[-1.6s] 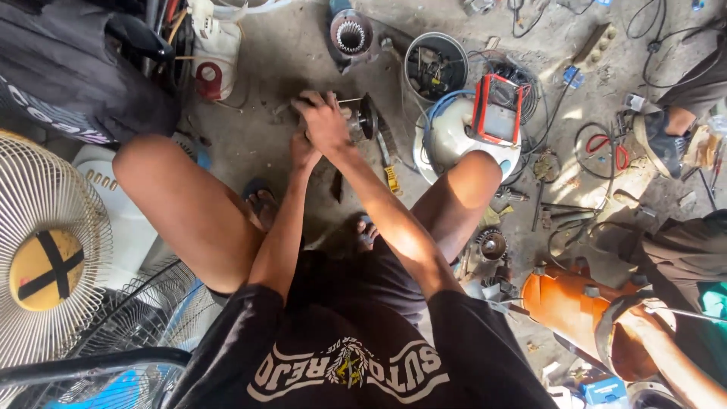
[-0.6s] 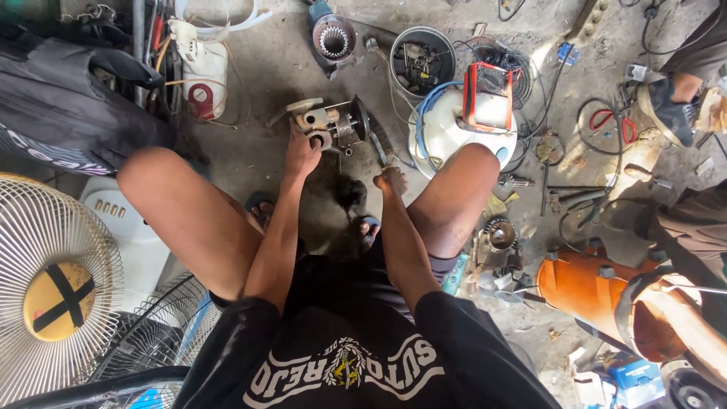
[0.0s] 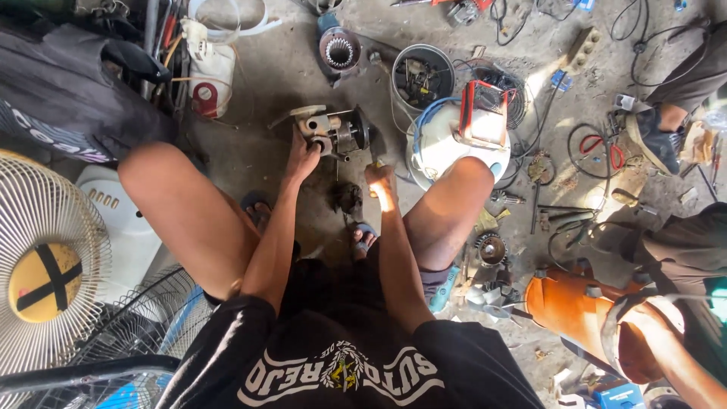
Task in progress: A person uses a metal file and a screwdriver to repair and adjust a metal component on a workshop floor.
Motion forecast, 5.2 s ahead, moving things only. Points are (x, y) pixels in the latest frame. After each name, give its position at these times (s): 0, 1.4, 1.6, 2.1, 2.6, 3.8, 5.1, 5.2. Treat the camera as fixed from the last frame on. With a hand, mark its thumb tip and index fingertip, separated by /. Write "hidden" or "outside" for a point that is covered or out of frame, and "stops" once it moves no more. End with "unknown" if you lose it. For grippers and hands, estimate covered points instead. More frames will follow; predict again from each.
yellow-handled wire brush: (376, 156) (356, 136) (355, 136) (352, 135) (355, 135) (375, 140) (345, 152) (345, 153)
left hand: (321, 141)/(296, 122) (318, 143)/(297, 115) (318, 145)/(297, 116) (322, 142)/(298, 116) (323, 147)/(308, 117) (315, 133)/(300, 122) (303, 117)/(303, 122) (306, 119)/(303, 119)
right hand: (371, 176)/(373, 179) (354, 152)/(349, 166) (354, 152)/(348, 166) (353, 154)/(348, 167) (357, 153)/(350, 168) (380, 152)/(368, 164) (350, 172)/(355, 190) (350, 173)/(357, 191)

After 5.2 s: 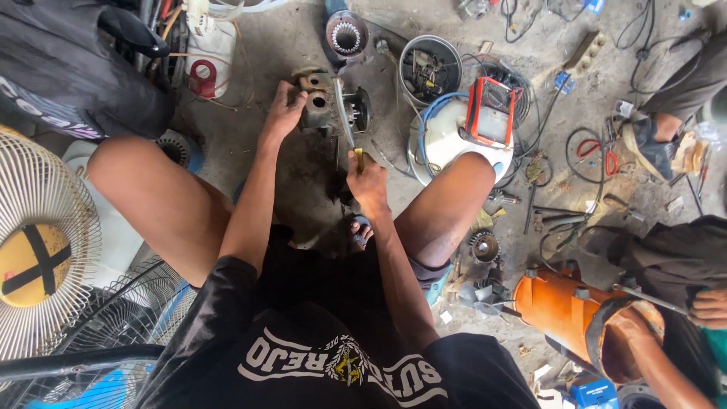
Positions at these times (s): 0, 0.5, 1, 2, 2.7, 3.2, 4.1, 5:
yellow-handled wire brush: (348, 131) (336, 120) (345, 156) (340, 123) (341, 131) (338, 137) (352, 136) (374, 121)
left hand: (302, 91)/(297, 90) (306, 91)/(301, 79) (304, 93)/(300, 79) (309, 90)/(304, 76) (305, 95)/(300, 81) (303, 94)/(300, 82) (304, 92)/(292, 84) (317, 119)/(307, 112)
right hand: (351, 152)/(355, 172) (339, 150)/(353, 151) (346, 179)/(353, 178) (340, 157)/(350, 159) (340, 164)/(349, 167) (335, 166)/(350, 168) (348, 165)/(360, 171) (365, 141)/(361, 145)

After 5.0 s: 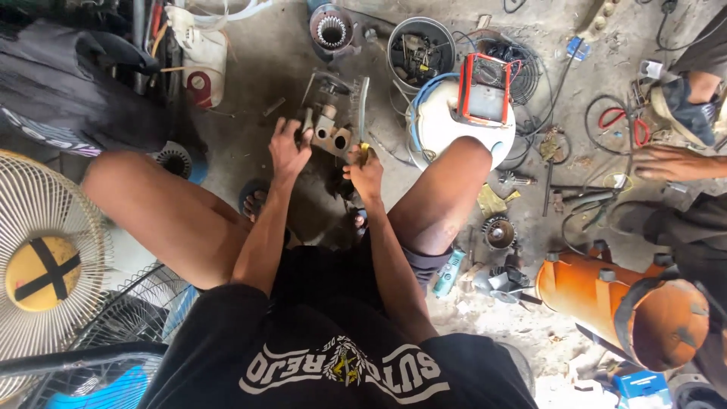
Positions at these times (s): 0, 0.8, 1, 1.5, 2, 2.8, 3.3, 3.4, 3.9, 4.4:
metal pump housing: (329, 117) (274, 121) (274, 111) (277, 114) (276, 113) (285, 106) (279, 106) (281, 112) (275, 107) (270, 105)
yellow-handled wire brush: (362, 128) (311, 145) (308, 148) (306, 143) (306, 134) (318, 123) (305, 118) (311, 141) (309, 124) (305, 126)
left hand: (308, 134)/(298, 128) (264, 120)/(252, 122) (254, 106)/(256, 111) (261, 115)/(271, 117) (265, 116)/(273, 121) (266, 111)/(274, 116) (261, 112)/(271, 111) (260, 112)/(270, 110) (261, 109)/(269, 112) (257, 106)/(258, 103)
right hand: (354, 149)/(354, 153) (317, 168)/(325, 169) (310, 173)/(324, 170) (307, 165)/(328, 161) (306, 158)/(327, 153) (317, 149)/(334, 151) (309, 146)/(327, 146) (310, 160)/(331, 154) (308, 151)/(331, 142) (305, 151)/(326, 145)

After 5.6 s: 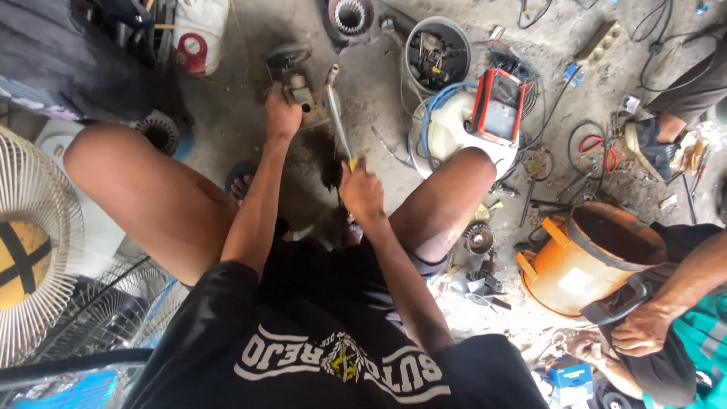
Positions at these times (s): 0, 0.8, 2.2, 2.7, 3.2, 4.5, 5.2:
metal pump housing: (299, 89) (299, 83) (298, 92) (298, 89) (294, 91) (295, 115) (304, 132)
yellow-handled wire brush: (344, 142) (332, 86) (335, 135) (339, 137) (337, 141) (322, 117) (346, 134)
left hand: (284, 90)/(289, 94) (285, 86)/(290, 90) (279, 89)/(285, 91) (280, 88)/(282, 85) (277, 91)/(277, 92) (280, 113)/(281, 101) (300, 136)/(296, 129)
right hand: (342, 165)/(363, 159) (329, 117)/(350, 115) (336, 155)/(351, 160) (339, 158)/(353, 168) (333, 159)/(347, 165) (323, 145)/(339, 157) (326, 148)/(342, 160)

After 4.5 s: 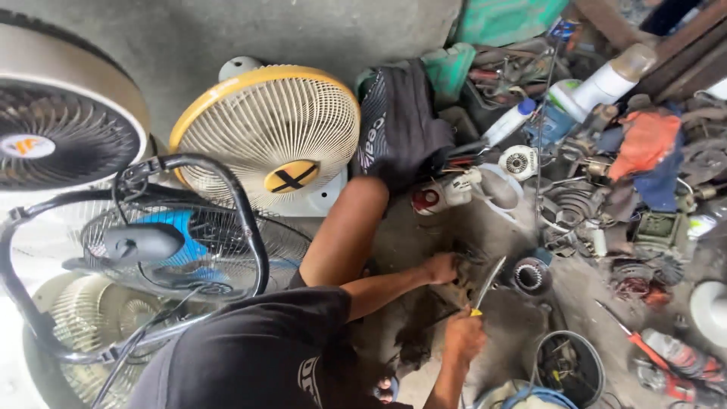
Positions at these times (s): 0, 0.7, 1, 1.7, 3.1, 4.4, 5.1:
metal pump housing: (458, 282) (459, 294) (459, 282) (469, 272) (473, 275) (470, 276) (476, 279)
yellow-handled wire brush: (480, 299) (478, 325) (495, 302) (498, 291) (490, 313) (493, 296) (482, 316)
left hand: (453, 272)/(458, 268) (456, 293)/(454, 288) (459, 289)/(459, 273) (466, 273)/(465, 264) (475, 270)/(472, 269) (468, 270)/(463, 271) (468, 268)/(464, 274)
right hand: (464, 312)/(463, 331) (456, 317)/(456, 336) (458, 321)/(457, 341) (490, 316)/(494, 316) (478, 322)/(481, 335) (480, 308)/(490, 322) (470, 326)/(479, 339)

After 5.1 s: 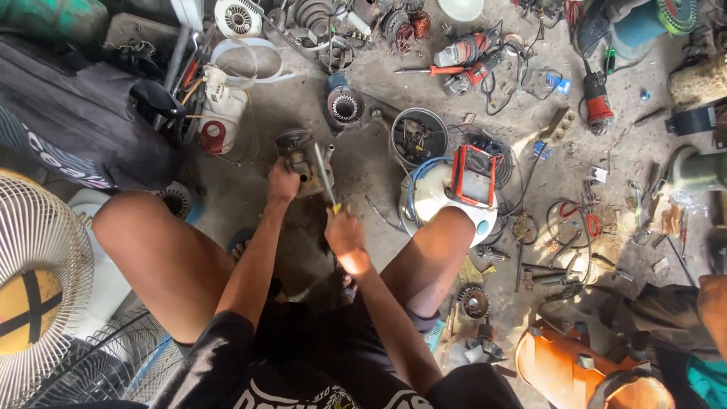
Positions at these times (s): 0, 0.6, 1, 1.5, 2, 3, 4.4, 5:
yellow-handled wire brush: (329, 191) (332, 193) (325, 160) (321, 154) (321, 170) (324, 184) (330, 170) (321, 184)
left hand: (287, 162)/(291, 168) (290, 156)/(293, 161) (287, 159)/(288, 164) (288, 156)/(288, 161) (289, 161)/(286, 162) (297, 163)/(293, 159) (302, 165)/(293, 157) (295, 166)/(291, 164)
right hand: (328, 209)/(345, 207) (329, 208)/(347, 208) (324, 184)/(343, 181) (322, 178)/(339, 177) (322, 190)/(336, 194) (323, 200)/(338, 205) (328, 189)/(337, 198) (320, 197)/(334, 205)

